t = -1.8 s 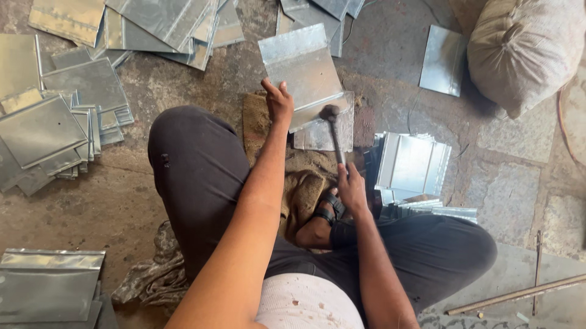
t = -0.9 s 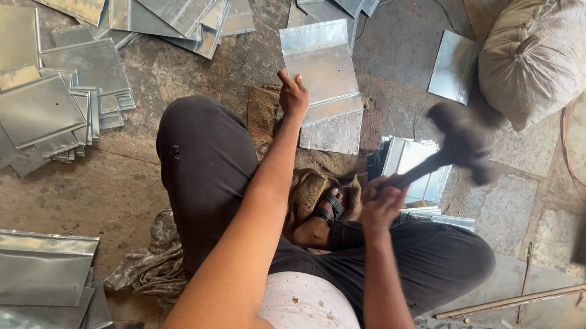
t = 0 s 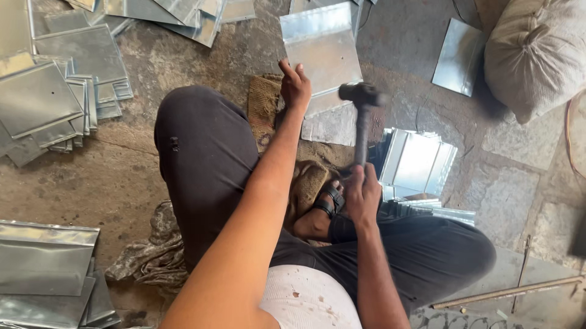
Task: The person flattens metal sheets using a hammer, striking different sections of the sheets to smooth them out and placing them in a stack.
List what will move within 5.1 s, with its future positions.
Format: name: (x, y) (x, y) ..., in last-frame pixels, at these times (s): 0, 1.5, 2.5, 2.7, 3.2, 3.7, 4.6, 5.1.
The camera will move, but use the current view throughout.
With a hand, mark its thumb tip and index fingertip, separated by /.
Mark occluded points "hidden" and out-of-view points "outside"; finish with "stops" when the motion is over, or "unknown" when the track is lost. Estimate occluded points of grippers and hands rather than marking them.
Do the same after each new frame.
hammer with dark metal head: (363, 126) (369, 129) (364, 139) (360, 140) (363, 142) (364, 141) (386, 127) (378, 125)
silver metal sheet with folded edges and a small hole: (321, 58) (313, 68) (310, 87) (314, 103) (415, 176) (415, 176) (316, 100) (313, 94)
left hand: (298, 65)/(289, 61) (293, 77)/(279, 72) (296, 109)/(276, 103) (308, 145)/(285, 132) outside outside (290, 102)/(265, 62) (282, 91)/(264, 72)
right hand: (357, 173)/(352, 175) (369, 154)/(364, 161) (364, 154)/(347, 163) (362, 152)/(359, 154) (367, 155)/(369, 154) (362, 156)/(365, 154) (362, 151)/(366, 154) (371, 157)/(358, 168)

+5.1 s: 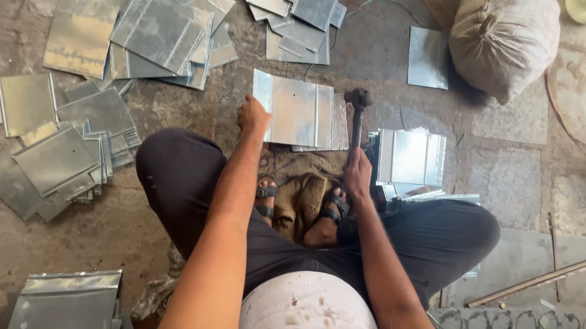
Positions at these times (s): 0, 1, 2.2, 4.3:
hammer with dark metal head: (357, 125) (356, 127) (332, 148) hidden
right hand: (357, 156)/(349, 169) (354, 148)/(349, 164) (335, 171)/(330, 186) (372, 167)/(366, 171)

